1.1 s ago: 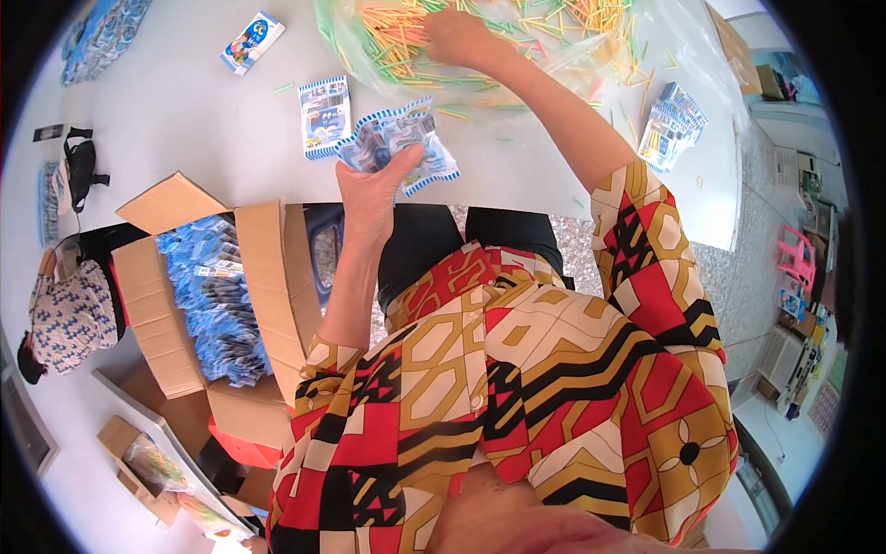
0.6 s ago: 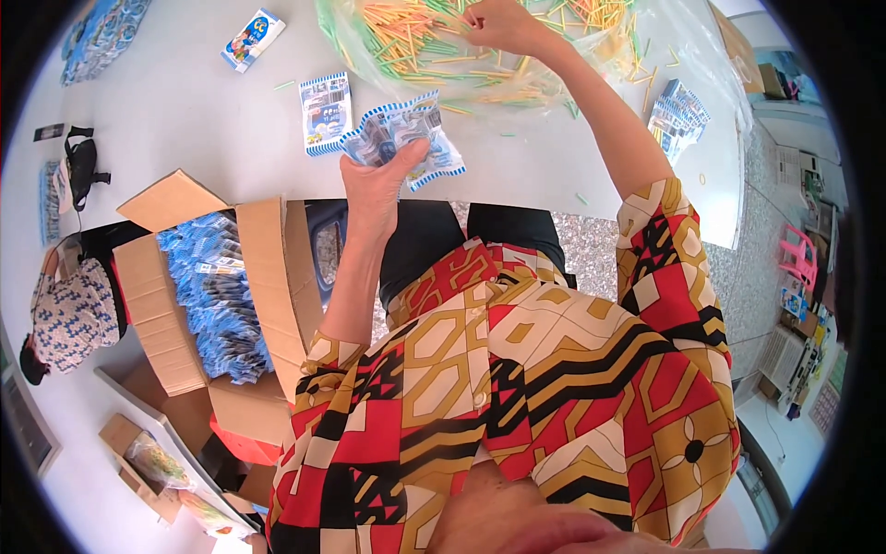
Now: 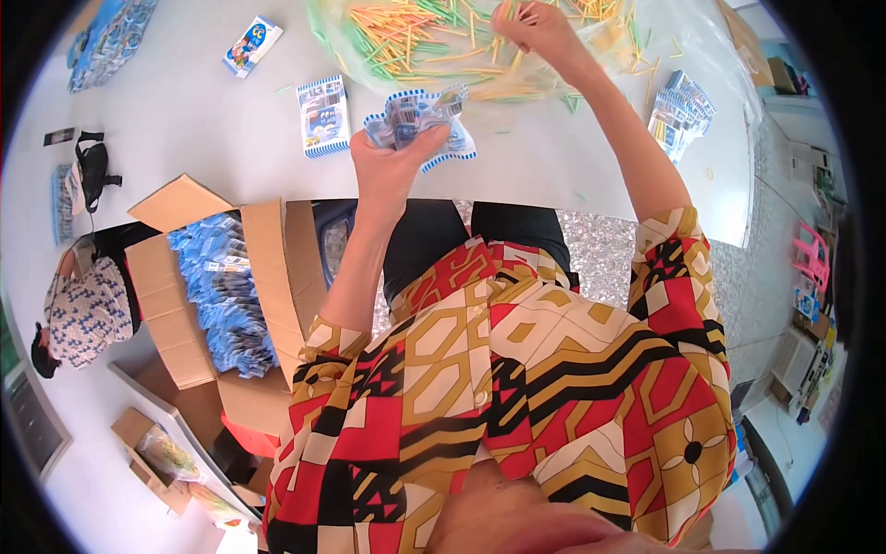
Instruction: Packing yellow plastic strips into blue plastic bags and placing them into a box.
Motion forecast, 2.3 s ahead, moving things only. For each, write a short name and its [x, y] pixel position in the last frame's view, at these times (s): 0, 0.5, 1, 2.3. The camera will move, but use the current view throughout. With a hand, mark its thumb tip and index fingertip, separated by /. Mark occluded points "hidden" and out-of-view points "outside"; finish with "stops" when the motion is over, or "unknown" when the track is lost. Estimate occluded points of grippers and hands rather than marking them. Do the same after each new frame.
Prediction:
bunch of blue and white plastic bags: [421, 125] [436, 109] [446, 110] [455, 110]
handful of colored plastic strips: [509, 19] [505, 38] [485, 39] [481, 36]
left hand: [442, 129]/[430, 112] [458, 115]/[449, 102] [466, 118]/[455, 106] [476, 117]/[468, 98]
right hand: [501, 21]/[515, 37] [490, 42]/[510, 57] [473, 50]/[497, 66] [465, 54]/[471, 50]

